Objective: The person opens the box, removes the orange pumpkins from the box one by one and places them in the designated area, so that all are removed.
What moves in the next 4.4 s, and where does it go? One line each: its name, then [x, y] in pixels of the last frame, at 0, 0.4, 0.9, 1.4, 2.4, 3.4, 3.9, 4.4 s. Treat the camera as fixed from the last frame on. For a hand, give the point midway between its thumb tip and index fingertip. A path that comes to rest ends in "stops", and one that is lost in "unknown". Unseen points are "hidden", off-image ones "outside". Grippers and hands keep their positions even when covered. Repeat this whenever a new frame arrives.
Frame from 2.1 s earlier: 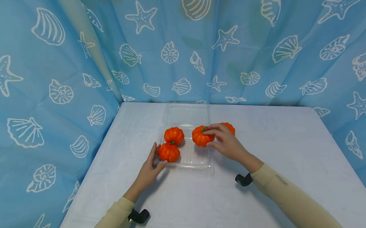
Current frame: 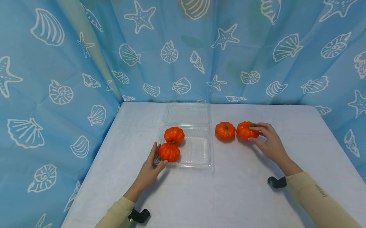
right hand: [250, 133] [249, 134] [249, 135] [251, 134] [230, 129] [200, 123] [188, 122] [180, 130]

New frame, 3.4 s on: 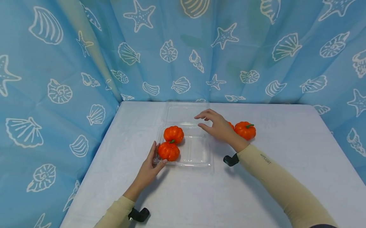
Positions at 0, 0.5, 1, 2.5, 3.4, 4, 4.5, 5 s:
small orange pumpkin: [174, 134] [174, 134] [174, 134] [188, 138] [191, 142] [192, 141] [196, 138] [205, 136]
right hand: [199, 122] [187, 121] [179, 129] [190, 135] [193, 139] [194, 137] [199, 135] [209, 132]

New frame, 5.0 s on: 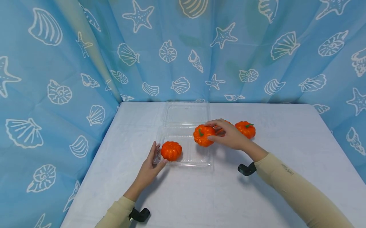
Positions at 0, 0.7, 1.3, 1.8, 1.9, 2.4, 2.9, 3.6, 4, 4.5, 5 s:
small orange pumpkin: [204, 136] [221, 137] [224, 145] stops
right hand: [208, 131] [226, 132] [230, 140] [231, 143] [231, 143] [231, 143] [232, 141] [226, 133] [214, 130] [198, 128] [186, 125]

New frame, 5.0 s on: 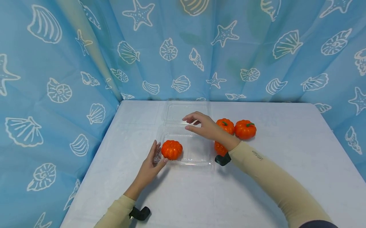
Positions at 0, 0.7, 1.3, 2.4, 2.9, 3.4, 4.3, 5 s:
small orange pumpkin: [172, 149] [172, 149] [172, 150] [181, 145] [184, 143] [189, 142] [192, 141] [194, 138]
right hand: [187, 124] [173, 138] [169, 148] [180, 143] [184, 141] [189, 139] [194, 139] [197, 136]

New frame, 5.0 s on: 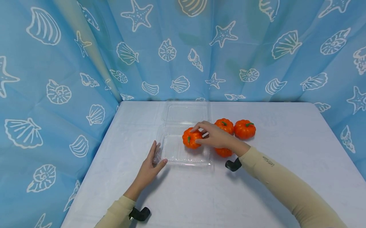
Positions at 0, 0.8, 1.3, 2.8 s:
small orange pumpkin: [193, 138] [203, 134] [216, 132] [247, 143]
right hand: [196, 137] [208, 132] [221, 130] [253, 140]

